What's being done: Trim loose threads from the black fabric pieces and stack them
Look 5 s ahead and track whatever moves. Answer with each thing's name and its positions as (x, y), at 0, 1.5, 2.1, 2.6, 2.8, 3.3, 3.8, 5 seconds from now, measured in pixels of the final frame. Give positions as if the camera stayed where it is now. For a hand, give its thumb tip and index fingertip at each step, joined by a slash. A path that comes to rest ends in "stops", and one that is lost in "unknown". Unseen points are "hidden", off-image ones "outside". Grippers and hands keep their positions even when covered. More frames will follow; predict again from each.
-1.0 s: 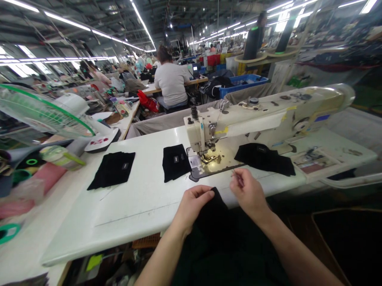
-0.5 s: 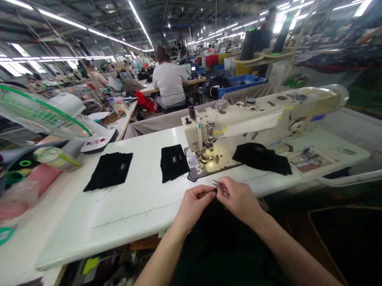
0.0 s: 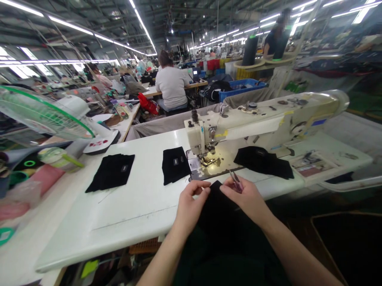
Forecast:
black fabric piece: (216, 207) (210, 217) (212, 221) (212, 222) (210, 219) (212, 223) (212, 222) (211, 213)
small thread snips: (236, 181) (228, 185) (223, 192) (220, 192) (225, 193) (218, 195) (219, 193) (217, 189)
left hand: (209, 189)/(208, 186) (213, 196)/(213, 202) (214, 201)/(213, 205) (214, 201)/(215, 203) (214, 197)/(212, 201) (213, 202)/(216, 204) (211, 201)/(215, 205) (211, 191)/(214, 192)
right hand: (221, 187)/(226, 191) (221, 192)/(220, 194) (220, 194)/(219, 196) (220, 194)/(220, 198) (219, 191)/(217, 194) (219, 197)/(217, 199) (219, 195)/(217, 194) (214, 191)/(212, 185)

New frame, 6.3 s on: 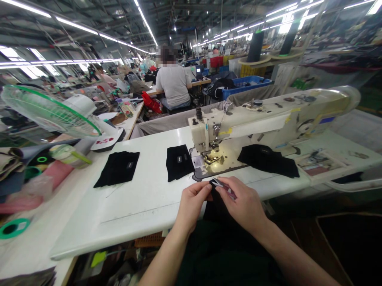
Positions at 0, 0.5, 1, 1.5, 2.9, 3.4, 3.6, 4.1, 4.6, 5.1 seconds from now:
small thread snips: (224, 187) (223, 186) (223, 186) (229, 184) (222, 189) (225, 188) (225, 188) (227, 187) (263, 172) (244, 181)
left hand: (213, 186)/(215, 185) (213, 185)/(215, 186) (213, 185)/(215, 183) (215, 187)/(216, 187) (213, 187)/(215, 189) (214, 188)/(215, 188) (217, 190)/(218, 190) (215, 190)/(212, 192) (210, 186)/(205, 189) (213, 185)/(207, 187)
right hand: (221, 187)/(217, 181) (220, 188)/(216, 181) (219, 188)/(216, 180) (221, 183)/(222, 176) (219, 189)/(216, 185) (222, 187)/(218, 185) (216, 189)/(215, 183) (215, 186)/(215, 190) (245, 170)/(245, 177) (235, 175)/(235, 180)

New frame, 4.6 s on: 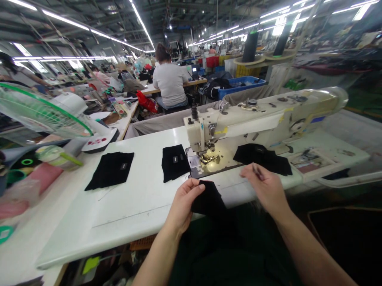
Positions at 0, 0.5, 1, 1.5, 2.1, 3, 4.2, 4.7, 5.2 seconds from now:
small thread snips: (257, 172) (240, 180) (234, 180) (223, 182) (223, 181) (224, 185) (222, 185) stops
left hand: (206, 186)/(201, 190) (209, 186)/(203, 188) (208, 185)/(202, 187) (208, 184)/(202, 187) (210, 186)/(206, 189) (211, 184)/(214, 181) (211, 186)/(215, 185) unknown
right hand: (241, 170)/(240, 176) (231, 175)/(230, 180) (225, 178)/(223, 174) (220, 183)/(217, 177) (221, 183)/(220, 176) (221, 185)/(217, 177) stops

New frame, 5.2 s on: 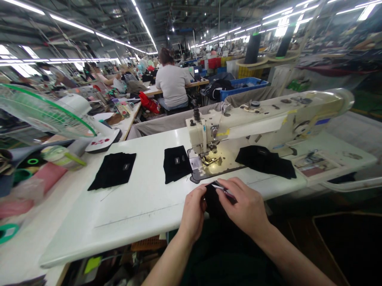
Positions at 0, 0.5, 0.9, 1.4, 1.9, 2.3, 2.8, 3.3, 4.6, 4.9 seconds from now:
black fabric piece: (214, 203) (217, 207) (219, 201) (222, 199) (232, 199) (221, 195) (216, 194) (222, 201) (229, 210) (229, 210)
small thread snips: (223, 190) (223, 188) (234, 182) (253, 172) (353, 181) (306, 201) (240, 184) (242, 184) (235, 193) (239, 190)
left hand: (205, 188)/(211, 191) (216, 191)/(219, 193) (213, 189)/(215, 196) (216, 193)/(218, 191) (212, 187)/(213, 187) (206, 181)/(207, 182) (200, 182)/(201, 182) (230, 191)/(232, 186) (227, 185)/(224, 189) (227, 183)/(224, 188)
right hand: (221, 190)/(218, 181) (221, 189)/(217, 180) (228, 182)/(228, 174) (240, 172)/(242, 178) (324, 173)/(324, 182) (291, 195)/(309, 211) (239, 183)/(237, 184) (234, 181)/(233, 184) (230, 193)/(231, 194) (234, 189)/(235, 189)

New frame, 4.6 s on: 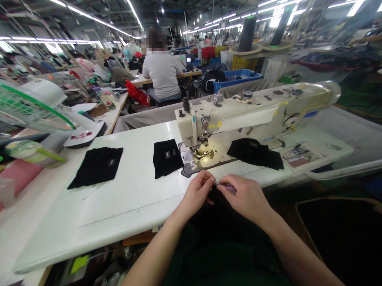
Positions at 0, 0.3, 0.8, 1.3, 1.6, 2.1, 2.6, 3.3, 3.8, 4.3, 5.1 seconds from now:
black fabric piece: (219, 203) (219, 203) (222, 200) (213, 203) (213, 203) (217, 203) (214, 198) (211, 210) (210, 204) (210, 209) (206, 206)
small thread snips: (225, 186) (229, 183) (243, 175) (225, 182) (225, 181) (227, 178) (235, 186) (217, 187) (227, 175) (218, 186) (212, 184)
left hand: (217, 178)/(214, 183) (217, 177)/(215, 182) (221, 186)/(216, 183) (215, 182)/(214, 182) (216, 183)/(214, 183) (219, 185)/(218, 185) (210, 180)/(210, 181) (210, 189)/(218, 182) (210, 189)/(214, 185) (211, 186)/(216, 185) (210, 184)/(213, 187)
right hand: (220, 186)/(221, 187) (224, 182)/(225, 183) (231, 172)/(232, 176) (220, 181)/(219, 176) (221, 181)/(219, 176) (223, 178)/(221, 173) (219, 182)/(222, 187) (215, 185)/(211, 184) (219, 180)/(219, 184) (213, 184)/(212, 187) (209, 182)/(209, 183)

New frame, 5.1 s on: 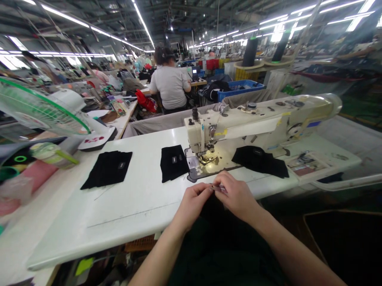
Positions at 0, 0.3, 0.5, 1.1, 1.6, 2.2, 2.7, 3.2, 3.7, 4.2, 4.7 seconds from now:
black fabric piece: (213, 210) (211, 203) (210, 203) (207, 200) (205, 192) (206, 189) (205, 188) (209, 193) stops
small thread snips: (218, 188) (230, 177) (225, 183) (229, 179) (228, 178) (229, 181) (228, 181) (236, 174) (232, 183) (234, 176) (227, 181)
left hand: (217, 188)/(220, 191) (213, 186)/(214, 188) (213, 185)/(214, 188) (206, 182)/(206, 188) (184, 172)/(200, 173) (198, 180)/(205, 178) (199, 180)/(205, 177) (200, 182)/(205, 178) (197, 180)/(204, 178) (205, 184)/(205, 178) (205, 186)/(205, 181)
right hand: (216, 186)/(216, 188) (222, 174)/(222, 181) (215, 180)/(215, 182) (218, 177)/(215, 180) (214, 182)/(216, 185) (216, 176)/(216, 178) (215, 177)/(218, 183) (224, 170)/(224, 180) (219, 177)/(221, 182) (225, 172)/(224, 180) (223, 178)/(222, 180)

